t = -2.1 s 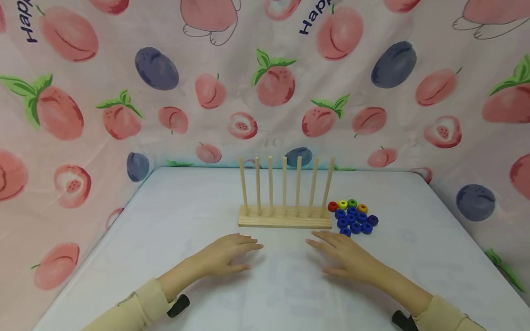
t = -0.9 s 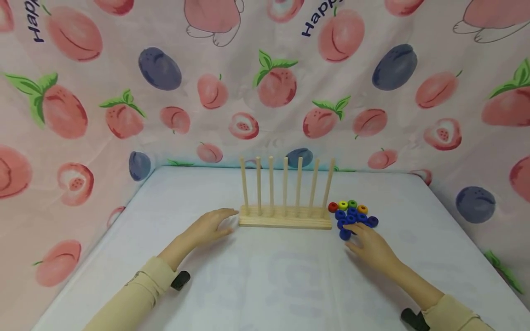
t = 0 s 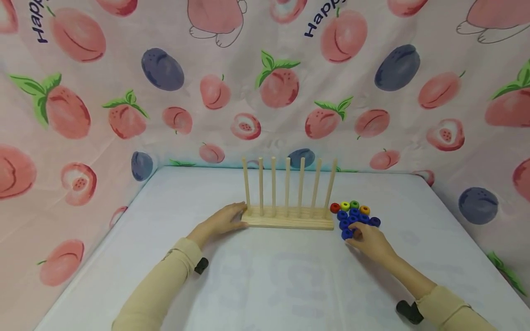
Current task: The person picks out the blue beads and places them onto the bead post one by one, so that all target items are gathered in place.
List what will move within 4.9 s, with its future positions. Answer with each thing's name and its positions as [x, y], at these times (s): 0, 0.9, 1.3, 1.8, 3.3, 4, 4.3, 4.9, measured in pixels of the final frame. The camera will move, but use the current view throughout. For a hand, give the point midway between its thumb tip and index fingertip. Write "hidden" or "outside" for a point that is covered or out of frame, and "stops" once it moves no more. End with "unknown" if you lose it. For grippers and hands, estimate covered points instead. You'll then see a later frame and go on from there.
blue bead: [347, 234] [347, 234] [347, 234] [341, 232] [311, 224] [296, 211] [288, 210] [276, 208]
right hand: [349, 236] [348, 236] [348, 234] [343, 233] [311, 224] [296, 211] [288, 209] [277, 207]

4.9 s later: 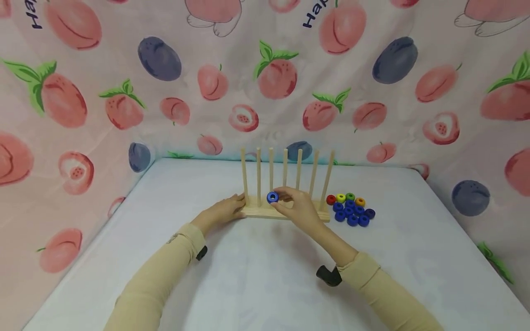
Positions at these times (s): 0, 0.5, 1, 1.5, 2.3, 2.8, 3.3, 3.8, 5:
blue bead: [272, 198] [265, 187] [257, 169] [249, 155] [258, 143] [256, 143] [258, 143] [259, 145] [259, 204]
right hand: [273, 197] [265, 186] [259, 170] [252, 154] [260, 143] stops

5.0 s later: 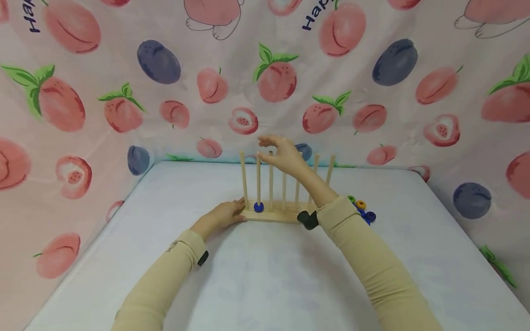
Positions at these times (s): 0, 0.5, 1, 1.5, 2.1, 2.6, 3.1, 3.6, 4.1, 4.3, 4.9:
right hand: [259, 147] [264, 145] [281, 156] [299, 176] [324, 196] [350, 204] [361, 211] [366, 220] [363, 224] stops

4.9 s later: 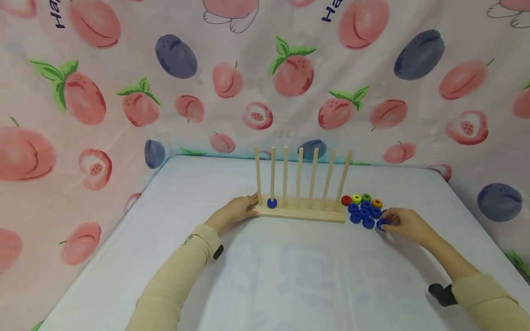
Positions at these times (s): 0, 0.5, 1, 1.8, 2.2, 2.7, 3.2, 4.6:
blue bead: [382, 224] [376, 222] [361, 220] [329, 208] [310, 206] [291, 193] [279, 178] [272, 146]
right hand: [381, 224] [373, 225] [360, 219] [330, 207] [309, 205] [292, 192] [280, 177] [273, 144]

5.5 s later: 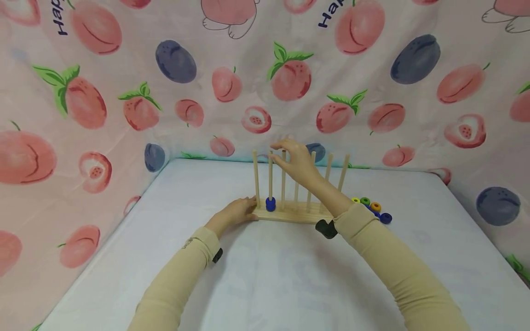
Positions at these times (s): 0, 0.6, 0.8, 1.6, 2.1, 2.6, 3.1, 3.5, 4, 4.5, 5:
right hand: [272, 152] [286, 162] [294, 170] [343, 194] [358, 210] [364, 216] [368, 220] [369, 224] stops

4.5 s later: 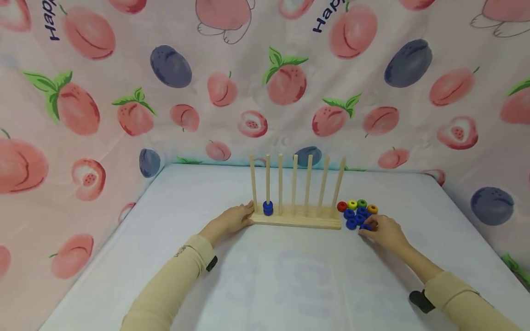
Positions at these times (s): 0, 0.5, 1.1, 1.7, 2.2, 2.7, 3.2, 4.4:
blue bead: [365, 227] [368, 226] [360, 224] [337, 220] [320, 218] [308, 215] [294, 208] [277, 172]
right hand: [364, 230] [365, 228] [357, 226] [335, 220] [318, 219] [306, 215] [291, 207] [277, 173]

